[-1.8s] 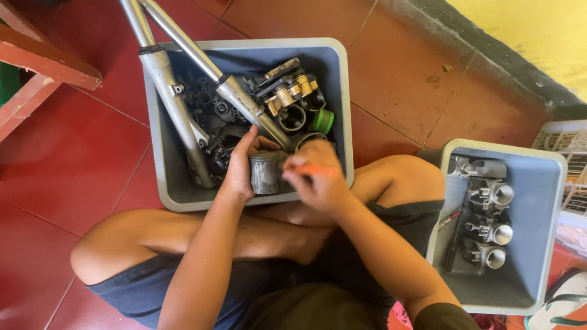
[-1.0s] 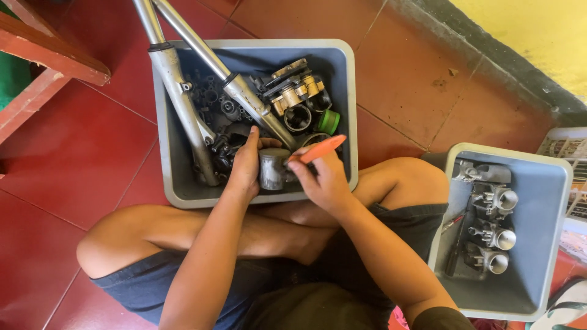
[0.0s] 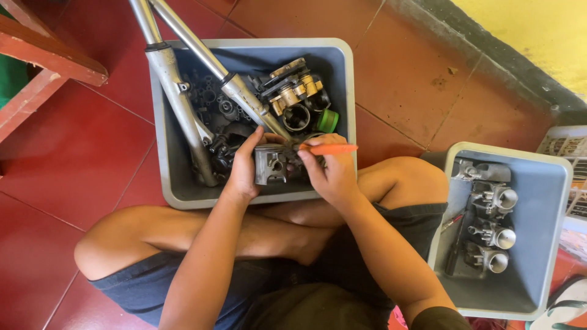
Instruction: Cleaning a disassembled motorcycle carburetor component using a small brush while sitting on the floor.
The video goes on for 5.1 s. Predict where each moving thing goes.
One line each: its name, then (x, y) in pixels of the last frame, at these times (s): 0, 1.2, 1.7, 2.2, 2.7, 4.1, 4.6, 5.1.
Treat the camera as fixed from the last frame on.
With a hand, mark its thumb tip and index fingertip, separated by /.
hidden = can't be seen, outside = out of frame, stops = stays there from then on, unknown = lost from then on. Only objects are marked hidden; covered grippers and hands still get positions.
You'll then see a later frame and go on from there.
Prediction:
orange-handled brush: (321, 149) (313, 162) (337, 147) (326, 154) (303, 197) (327, 156) (331, 154) (319, 165)
metal piston: (271, 164) (268, 154) (262, 153) (275, 160) (273, 164) (274, 163) (273, 167) (272, 168)
left hand: (262, 124)/(286, 138) (250, 118)/(270, 132) (243, 119)/(266, 134) (266, 131)/(281, 132) (253, 127)/(284, 142) (259, 134)/(286, 140) stops
right hand: (302, 153)/(305, 149) (291, 168)/(295, 163) (311, 149)/(311, 149) (296, 161)/(307, 154) (277, 194)/(284, 181) (300, 160)/(308, 152) (306, 162)/(309, 157) (294, 175)/(295, 168)

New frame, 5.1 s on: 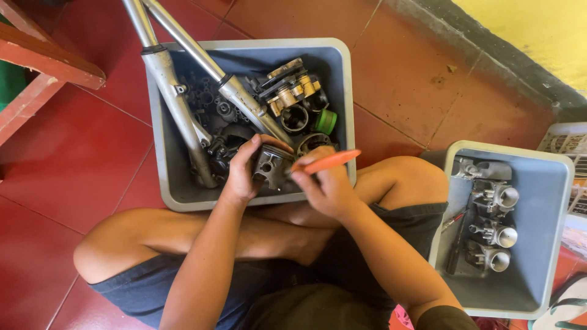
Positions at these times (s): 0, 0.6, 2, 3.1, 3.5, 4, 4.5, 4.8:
orange-handled brush: (319, 165) (314, 167) (306, 187) (323, 159) (325, 157) (328, 154) (329, 156) (321, 156)
left hand: (256, 136)/(287, 145) (255, 134)/(288, 146) (253, 131)/(288, 144) (254, 134)/(286, 144) (259, 137)/(286, 144) (262, 138)/(285, 145) (268, 138)/(286, 143) (271, 139)/(286, 142)
right hand: (294, 175)/(295, 168) (289, 182)/(289, 172) (278, 192)/(284, 183) (300, 158)/(306, 155) (298, 160)/(306, 154) (303, 159)/(308, 155) (300, 158)/(310, 151) (293, 161)/(302, 160)

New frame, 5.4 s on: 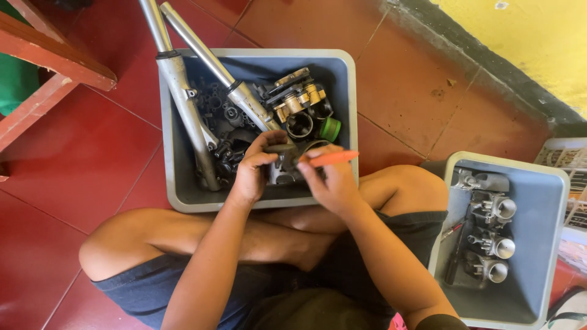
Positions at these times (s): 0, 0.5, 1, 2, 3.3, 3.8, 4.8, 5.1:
orange-handled brush: (323, 160) (325, 162) (336, 145) (338, 158) (333, 142) (319, 143) (325, 145) (327, 136)
metal piston: (283, 164) (288, 161) (298, 168) (292, 161) (331, 148) (330, 147) hidden hidden
left hand: (279, 158)/(288, 132) (296, 181)/(286, 124) (290, 189)/(293, 137) (262, 159)/(272, 148) (313, 158)/(320, 154) (329, 188)/(321, 158) (334, 193)/(324, 161) (319, 172)/(317, 153)
right hand: (301, 164)/(304, 163) (302, 167)/(308, 163) (314, 153)/(321, 150) (309, 167)/(310, 142) (322, 157)/(345, 130) (329, 158)/(342, 137) (340, 161)/(342, 137) (331, 142)/(332, 132)

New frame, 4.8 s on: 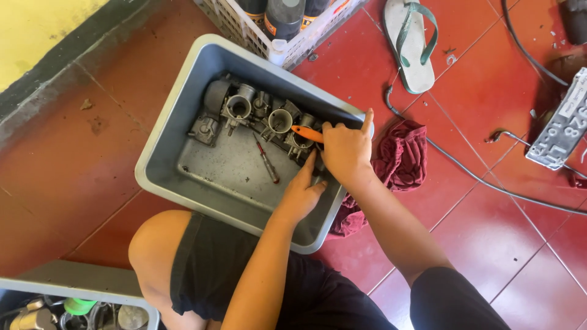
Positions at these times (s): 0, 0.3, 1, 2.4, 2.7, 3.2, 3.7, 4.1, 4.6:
orange-handled brush: (313, 136) (314, 125) (314, 131) (291, 139) (290, 141) (285, 141) (281, 141) (274, 143) (279, 140)
left hand: (325, 185)/(313, 152) (308, 164)/(305, 144) (304, 145)/(310, 134) (240, 129)/(241, 124) (249, 124)/(248, 116) (263, 126)/(245, 103) (249, 116)/(246, 104) (244, 116)/(240, 100) (256, 120)/(243, 100)
right hand: (330, 151)/(330, 126) (318, 131)/(318, 121) (306, 142)/(310, 139) (280, 151)/(278, 134) (277, 151)/(276, 135) (277, 148)/(276, 131) (275, 148)/(272, 130) stops

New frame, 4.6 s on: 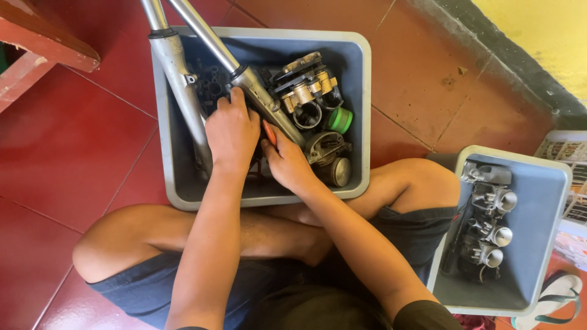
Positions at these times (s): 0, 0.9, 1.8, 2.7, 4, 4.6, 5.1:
orange-handled brush: (271, 135) (335, 121) (347, 146) (322, 123) (315, 121) (346, 111) (334, 115)
gray round carburetor housing with spring: (326, 148) (310, 148) (280, 142) (277, 140) (290, 154) (278, 149) (284, 158)
left hand: (246, 113)/(233, 92) (300, 141)/(301, 128) (269, 121)/(280, 114) (267, 125)/(281, 115) (270, 133)/(272, 128) (256, 131)/(268, 120) (287, 159)/(286, 146)
right hand: (262, 144)/(259, 124) (316, 124)/(316, 120) (356, 139)/(341, 128) (306, 128)/(296, 146) (310, 112)/(292, 136) (334, 113)/(320, 122) (318, 117)/(310, 124)

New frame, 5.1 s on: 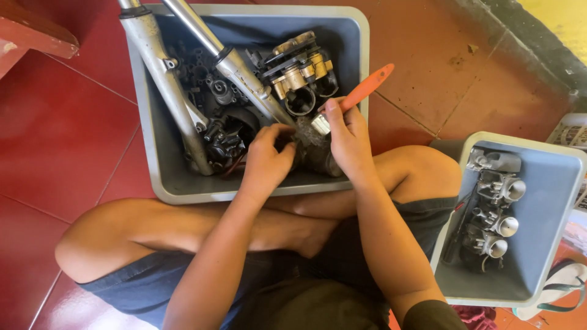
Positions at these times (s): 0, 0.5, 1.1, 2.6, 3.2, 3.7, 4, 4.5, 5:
orange-handled brush: (349, 102) (323, 108) (345, 103) (319, 121) (321, 126) (322, 125) (323, 123) (321, 122) (318, 121)
gray round carburetor housing with spring: (292, 147) (295, 153) (275, 141) stops
left hand: (294, 147)/(294, 133) (297, 167)/(281, 142) (260, 109)/(274, 97) (257, 94)/(271, 108) (257, 93)/(272, 108) (262, 94)/(273, 106) stops
right hand: (331, 104)/(321, 111) (304, 120)/(302, 127) (328, 101)/(318, 105) (289, 131)/(295, 140) (292, 130)/(294, 137) (294, 129)/(293, 133) (296, 126)/(295, 130) (293, 133)/(294, 134) (293, 131)/(293, 131)

